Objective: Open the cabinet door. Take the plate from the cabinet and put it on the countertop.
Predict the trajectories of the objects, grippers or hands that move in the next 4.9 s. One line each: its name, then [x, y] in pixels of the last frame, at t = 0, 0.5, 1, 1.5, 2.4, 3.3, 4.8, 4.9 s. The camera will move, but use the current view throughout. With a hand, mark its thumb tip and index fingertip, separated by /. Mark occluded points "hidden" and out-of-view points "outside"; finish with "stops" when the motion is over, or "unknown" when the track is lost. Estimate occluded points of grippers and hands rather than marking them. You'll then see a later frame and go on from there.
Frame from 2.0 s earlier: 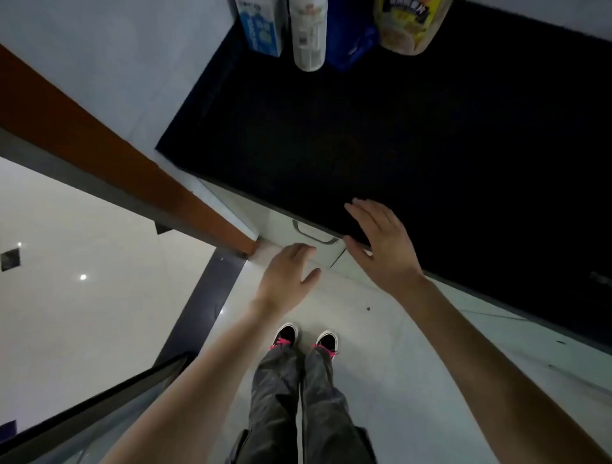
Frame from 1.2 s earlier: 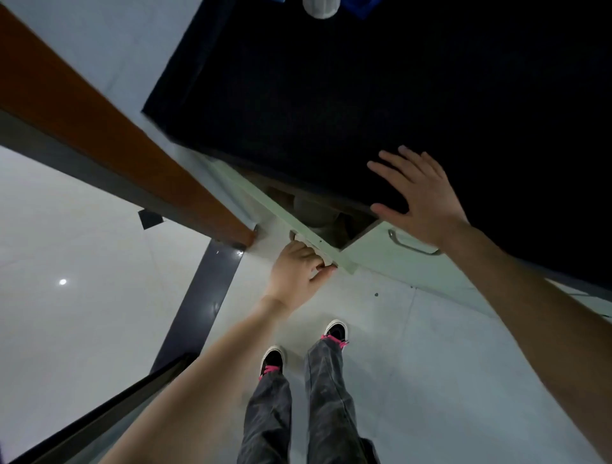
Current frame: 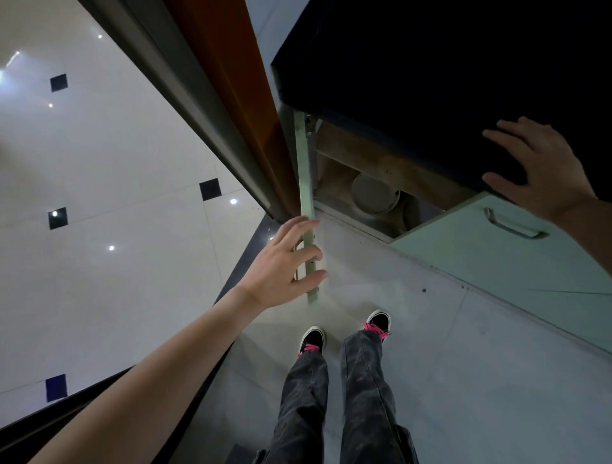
pale green cabinet door, left-hinged: [306, 199] [277, 200] [272, 196] stops
pale green cabinet door, right-hinged: [497, 254] [497, 254] [497, 254] [541, 262] [563, 338] [584, 340] [595, 377] [595, 377]
left hand: [322, 269]/[320, 261] [218, 246]/[240, 222] [285, 225]/[290, 193] [522, 188]/[533, 155] [530, 189]/[537, 154] [526, 186]/[535, 152] [404, 275]/[413, 272] [376, 265]/[381, 262]
right hand: [487, 171]/[491, 131] [486, 175]/[487, 136] [487, 173]/[496, 131] [490, 232]/[496, 222] [532, 413]/[523, 401] [562, 377]/[578, 389] [528, 327]/[519, 310] [469, 299]/[465, 288]

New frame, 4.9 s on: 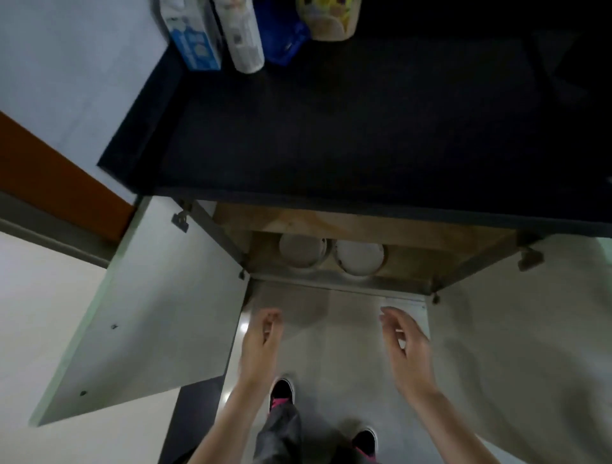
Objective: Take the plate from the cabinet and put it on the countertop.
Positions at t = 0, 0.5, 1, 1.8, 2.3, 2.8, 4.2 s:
white plate with dark and yellow rim pattern: [302, 249] [302, 249] [302, 252] [401, 445] hidden hidden hidden
left hand: [281, 320]/[286, 315] [286, 268]/[286, 268] [284, 260]/[287, 260] [296, 435]/[295, 405] outside unknown
right hand: [384, 322]/[377, 312] [323, 270]/[321, 271] [318, 263]/[321, 252] outside unknown

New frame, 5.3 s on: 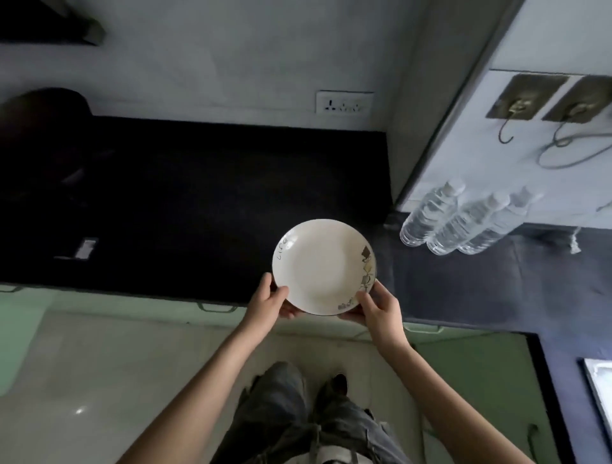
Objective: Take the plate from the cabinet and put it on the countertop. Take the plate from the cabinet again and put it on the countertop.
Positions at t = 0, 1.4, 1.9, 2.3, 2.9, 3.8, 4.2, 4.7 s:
white plate with dark and yellow rim pattern: [323, 267] [337, 158] [335, 160] [335, 160] hidden hidden hidden hidden
left hand: [286, 289]/[285, 287] [312, 171]/[311, 169] [282, 196]/[289, 194] [206, 395]/[215, 385] outside outside outside outside
right hand: [359, 295]/[350, 279] [356, 178]/[358, 173] [349, 206]/[340, 206] [279, 304]/[277, 315] [113, 458]/outside outside outside outside

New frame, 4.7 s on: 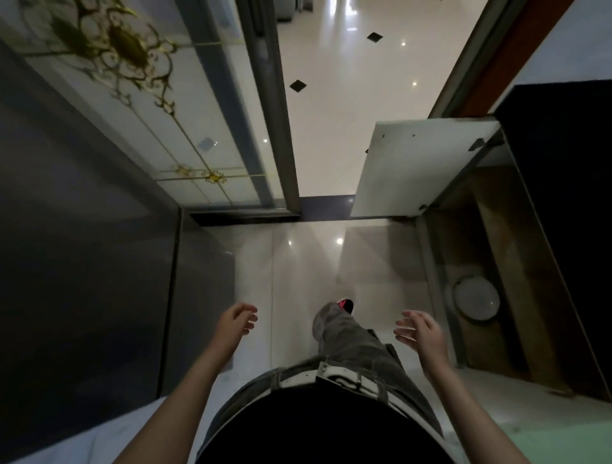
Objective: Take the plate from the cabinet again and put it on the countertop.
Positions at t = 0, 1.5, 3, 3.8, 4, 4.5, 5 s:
white plate with colorful rim pattern: [476, 298] [476, 298] [470, 271] [410, 286] [339, 330] outside outside
left hand: [249, 315]/[258, 315] [438, 249]/[439, 251] [451, 242]/[453, 246] [434, 262]/[434, 271] [379, 309]/[374, 318] outside outside
right hand: [412, 315]/[402, 316] [466, 314]/[464, 310] [448, 305]/[462, 309] [354, 293]/[368, 310] [288, 319]/[300, 334] outside outside

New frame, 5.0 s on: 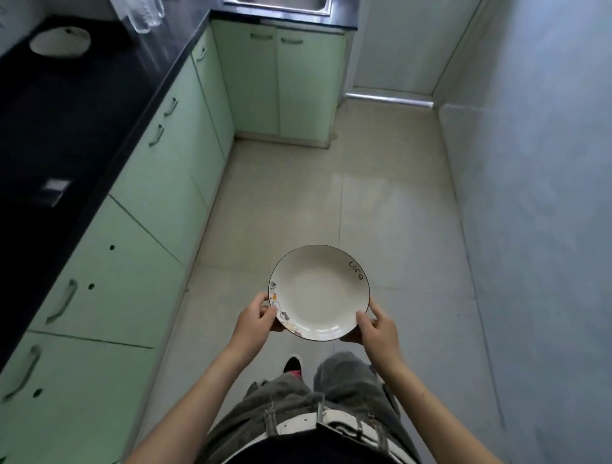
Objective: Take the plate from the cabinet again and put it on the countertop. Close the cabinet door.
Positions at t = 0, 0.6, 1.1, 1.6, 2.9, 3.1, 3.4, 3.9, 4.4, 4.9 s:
white plate with colorful rim pattern: [318, 292] [307, 129] [243, 73] [176, 34] [26, 72] [22, 73] [21, 74] [22, 73] [22, 73] hidden
left hand: [273, 308]/[282, 302] [281, 150]/[285, 146] [226, 96]/[228, 95] [167, 56]/[169, 51] [23, 96]/[22, 99] [18, 95]/[18, 98] [20, 97]/[19, 100] [25, 76]/[27, 79] [183, 106]/[178, 100] [300, 116]/[295, 115]
right hand: [359, 315]/[353, 295] [338, 136]/[329, 129] [269, 72]/[260, 66] [201, 32]/[190, 27] [53, 65]/[42, 65] [51, 67]/[40, 68] [52, 69]/[41, 68] [59, 52]/[59, 55] [148, 75]/[155, 76] [206, 124]/[213, 119]

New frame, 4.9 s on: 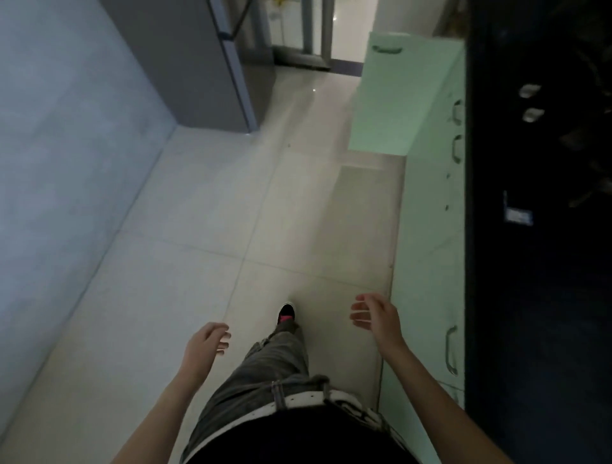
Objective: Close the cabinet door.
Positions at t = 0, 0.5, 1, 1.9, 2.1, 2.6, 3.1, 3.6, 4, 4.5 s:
pale green cabinet door, right-hinged: [402, 94] [402, 94] [402, 94] [402, 94] [402, 94] [402, 94] [402, 94] [400, 80] [413, 56] [441, 37]
left hand: [221, 333]/[229, 334] [232, 194]/[238, 195] [244, 107]/[249, 106] outside outside outside outside outside/[493, 3] stops
right hand: [366, 300]/[355, 304] [356, 207]/[346, 211] [349, 87]/[341, 92] [368, 19]/[361, 21] [384, 5]/[377, 6] outside [423, 18]/[429, 8] [426, 38]/[434, 42] [436, 24]/[440, 37] [456, 18]/[454, 33]

